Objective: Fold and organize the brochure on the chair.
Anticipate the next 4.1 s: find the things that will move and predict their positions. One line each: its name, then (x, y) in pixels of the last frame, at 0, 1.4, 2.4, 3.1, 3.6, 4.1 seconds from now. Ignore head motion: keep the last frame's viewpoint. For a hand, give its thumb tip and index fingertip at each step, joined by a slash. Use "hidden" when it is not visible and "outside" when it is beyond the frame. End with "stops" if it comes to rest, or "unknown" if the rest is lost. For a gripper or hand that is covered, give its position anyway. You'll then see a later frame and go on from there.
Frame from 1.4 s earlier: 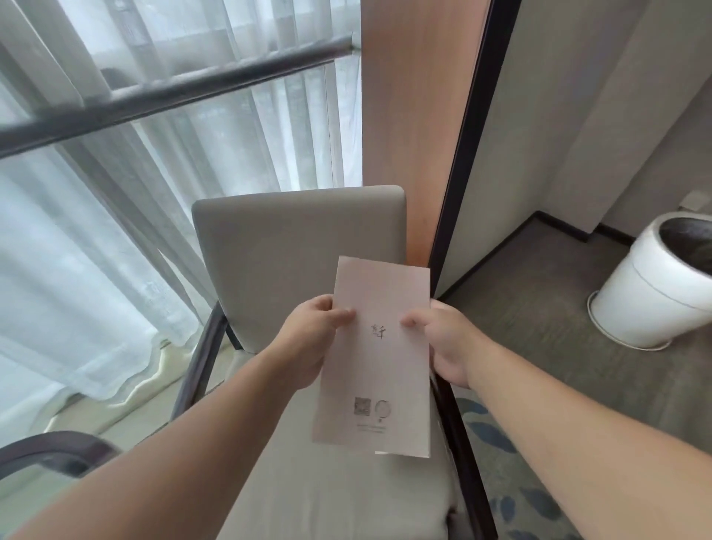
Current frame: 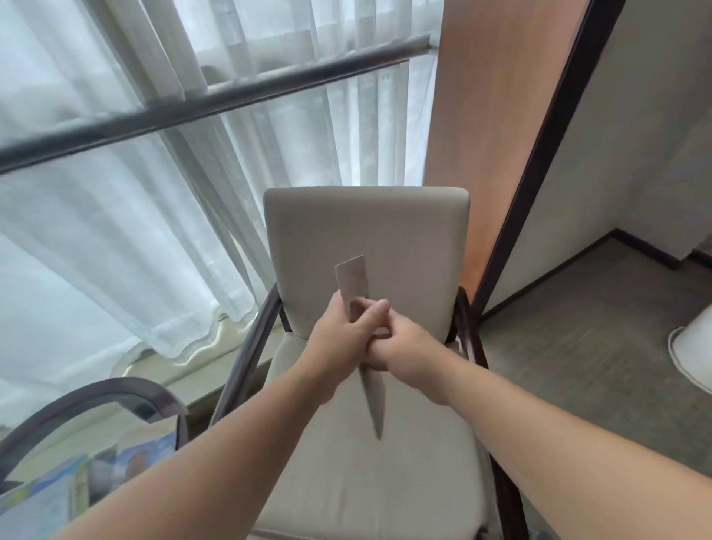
pink brochure with red gate photo: (362, 334) (117, 464) (141, 481) stops
left hand: (385, 304)/(375, 298) (91, 454)/(92, 446) (126, 474)/(115, 463) (167, 445)/(149, 427) (174, 505)/(156, 470) (182, 480)/(154, 450)
right hand: (360, 346)/(342, 305) (132, 440)/(149, 415) (155, 460)/(169, 438) (169, 472)/(162, 420) stops

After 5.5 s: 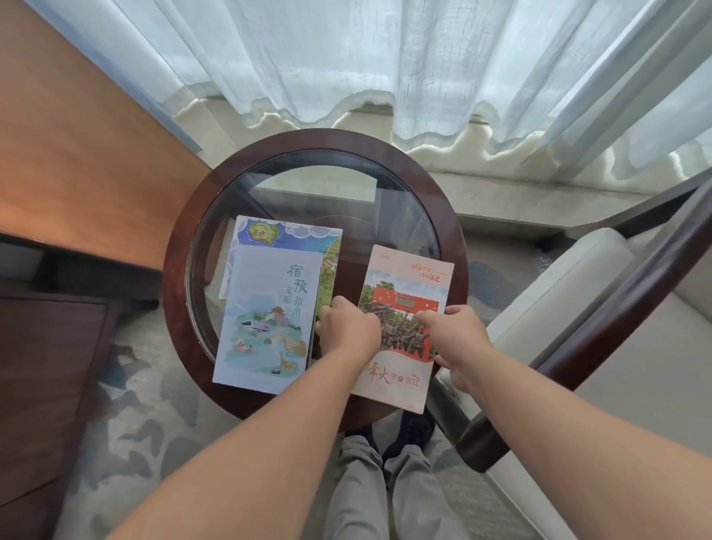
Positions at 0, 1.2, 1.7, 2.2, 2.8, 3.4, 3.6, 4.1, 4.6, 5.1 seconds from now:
pink brochure with red gate photo: (400, 328) (269, 315) (276, 317) (361, 322) (366, 324) (367, 323) (377, 328) (379, 256) (379, 255) (330, 223)
light blue travel guide booklet: (268, 318) (268, 318) (237, 278) (327, 276) (318, 323) (319, 320) (303, 363) hidden hidden hidden
blue folded illustrated map: (287, 238) (287, 238) (287, 238) (287, 238) (280, 277) (248, 230) (307, 270) (355, 322) (357, 323) (317, 272)
left hand: (361, 315)/(348, 310) (247, 302)/(226, 290) (246, 304)/(241, 303) (341, 292)/(310, 285) (303, 271)/(284, 224) (239, 191)/(226, 201) (285, 232)/(286, 242) (338, 298)/(313, 294) (347, 300)/(336, 296) (298, 275)/(300, 237)
right hand: (420, 311)/(438, 308) (295, 306)/(312, 297) (292, 308)/(313, 311) (381, 320)/(408, 320) (382, 324)/(413, 320) (384, 324)/(413, 322) (401, 319)/(406, 320) (385, 316)/(400, 319) (389, 315)/(401, 316) (352, 270)/(352, 242)

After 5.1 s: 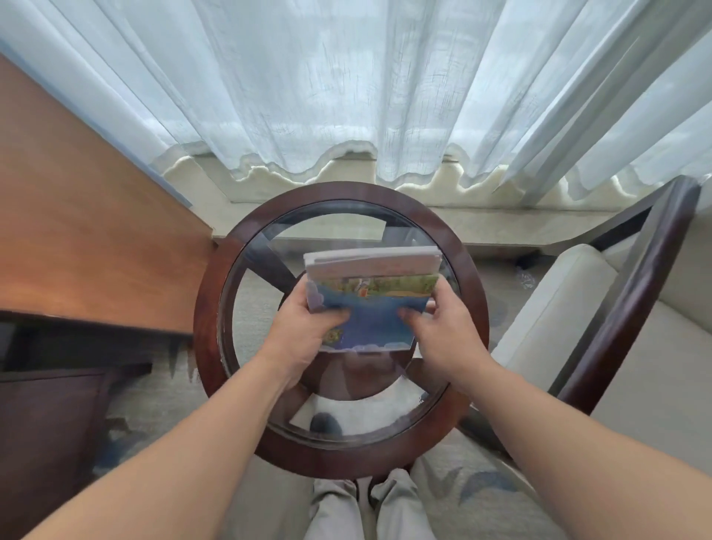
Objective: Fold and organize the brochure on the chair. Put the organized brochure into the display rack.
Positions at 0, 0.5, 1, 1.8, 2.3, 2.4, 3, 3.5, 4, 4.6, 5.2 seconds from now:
pink brochure with red gate photo: (374, 268) (354, 269) outside hidden hidden hidden outside outside outside outside outside
blue folded illustrated map: (370, 314) (350, 323) outside hidden hidden hidden hidden outside outside outside outside
left hand: (346, 318)/(346, 284) (330, 313)/(323, 283) outside unknown
right hand: (399, 308)/(400, 284) (387, 299)/(382, 280) (60, 285)/(49, 260) unknown

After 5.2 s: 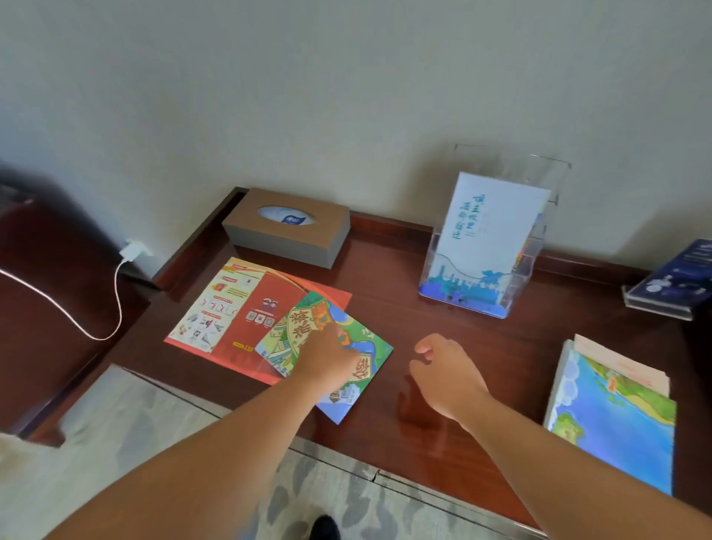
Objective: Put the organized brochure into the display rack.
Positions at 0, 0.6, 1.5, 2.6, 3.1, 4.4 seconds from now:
blue folded illustrated map: (614, 421) (614, 421) (614, 421) (614, 421) (617, 442) (597, 430)
green illustrated map sleeve: (325, 356) (366, 356) (424, 386) (436, 362) stops
left hand: (351, 350)/(340, 329) (321, 335)/(318, 340) (467, 344)/(483, 321) (477, 391)/(461, 383) (466, 372)/(453, 379) (463, 371)/(448, 380)
right hand: (415, 358)/(415, 346) (400, 358)/(396, 365) (489, 366)/(486, 369) (589, 443)/(669, 463) (598, 428)/(671, 405) (615, 396)/(620, 393)

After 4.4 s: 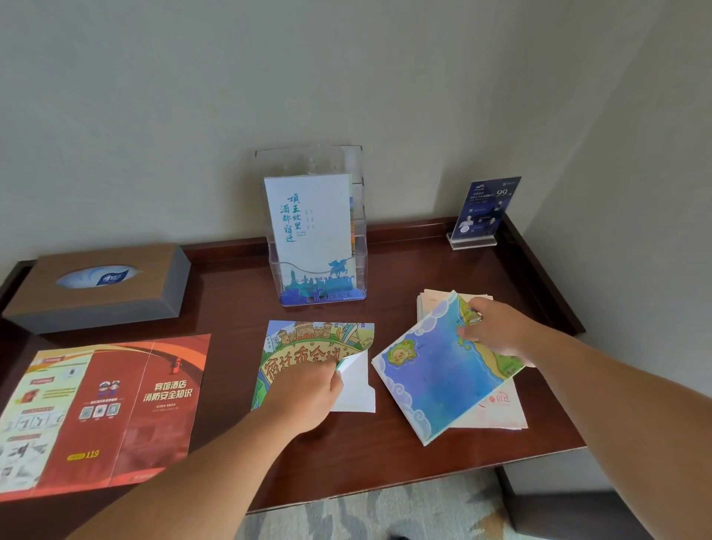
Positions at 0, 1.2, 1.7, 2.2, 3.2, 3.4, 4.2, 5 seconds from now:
blue folded illustrated map: (447, 367) (383, 370) (389, 368) hidden hidden hidden hidden hidden
green illustrated map sleeve: (316, 366) (329, 363) (327, 361) (325, 321) (329, 385) (326, 385) stops
left hand: (336, 365)/(326, 381) (366, 376)/(366, 364) (280, 343)/(282, 348) (283, 338)/(285, 309) (337, 378)/(325, 336) (353, 380)/(336, 349) (331, 401)/(304, 353) (202, 435)/(182, 394)
right hand: (457, 330)/(460, 326) (390, 345)/(381, 342) (388, 345)/(364, 333) (375, 313)/(373, 290) (341, 416)/(344, 335) (343, 417)/(343, 336) (369, 429)/(344, 335) (249, 410)/(253, 368)

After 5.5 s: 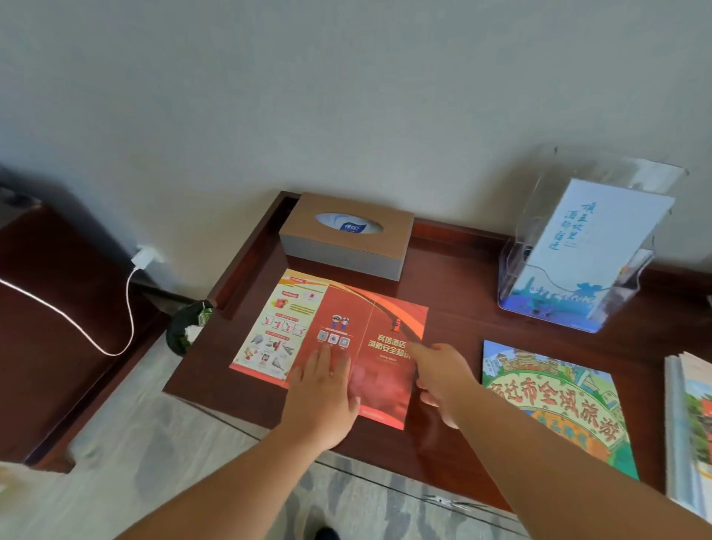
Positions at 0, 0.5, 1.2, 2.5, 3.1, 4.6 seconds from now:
red fire safety leaflet: (334, 345) (333, 345) (382, 341) (372, 379) (371, 378) (379, 402)
left hand: (359, 389)/(347, 346) (358, 382)/(343, 343) (376, 316)/(375, 306) (392, 359)/(389, 323) (370, 357)/(369, 322) (361, 369)/(368, 369)
right hand: (407, 345)/(412, 356) (405, 339)/(406, 348) (402, 338)/(382, 322) (381, 430)/(396, 346) (378, 444)/(396, 346) (412, 389)/(404, 388)

